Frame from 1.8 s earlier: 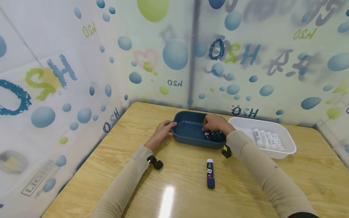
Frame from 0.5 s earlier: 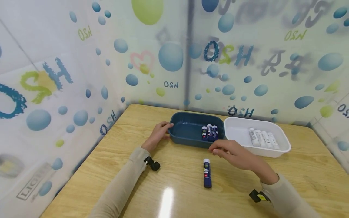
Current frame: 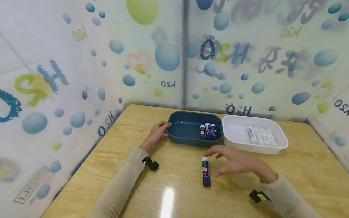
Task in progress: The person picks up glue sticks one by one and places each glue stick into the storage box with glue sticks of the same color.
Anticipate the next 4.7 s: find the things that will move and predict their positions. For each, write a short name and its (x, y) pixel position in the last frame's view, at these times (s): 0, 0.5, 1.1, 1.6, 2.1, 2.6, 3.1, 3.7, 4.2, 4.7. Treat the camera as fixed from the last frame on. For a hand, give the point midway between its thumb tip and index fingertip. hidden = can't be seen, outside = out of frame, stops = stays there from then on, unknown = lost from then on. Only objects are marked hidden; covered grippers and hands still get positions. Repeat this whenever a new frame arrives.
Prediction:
right hand: (206, 165) (201, 164) (200, 165) (200, 166) (199, 168) (200, 171) (201, 171) (200, 171) (200, 171) (200, 167)

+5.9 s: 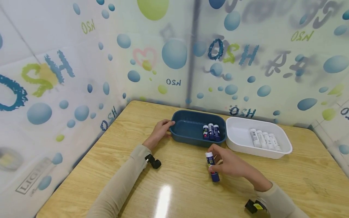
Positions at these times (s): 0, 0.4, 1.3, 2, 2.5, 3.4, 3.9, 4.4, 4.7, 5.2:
dark blue glue stick with white end: (213, 167) (212, 168) (212, 164) (206, 151) (200, 141) (203, 118) (202, 117) (200, 120) (200, 122) (199, 125)
right hand: (205, 162) (204, 163) (204, 159) (199, 146) (193, 136) (197, 114) (196, 114) (195, 117) (194, 119) (194, 122)

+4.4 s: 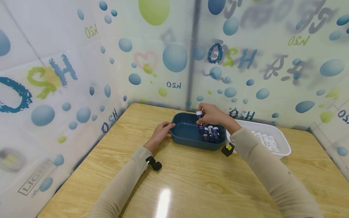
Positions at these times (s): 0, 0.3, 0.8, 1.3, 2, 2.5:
dark blue glue stick with white end: (200, 122) (200, 124) (199, 127) (198, 130) (199, 132) (200, 134)
right hand: (195, 119) (194, 121) (194, 124) (192, 129) (194, 131) (195, 132)

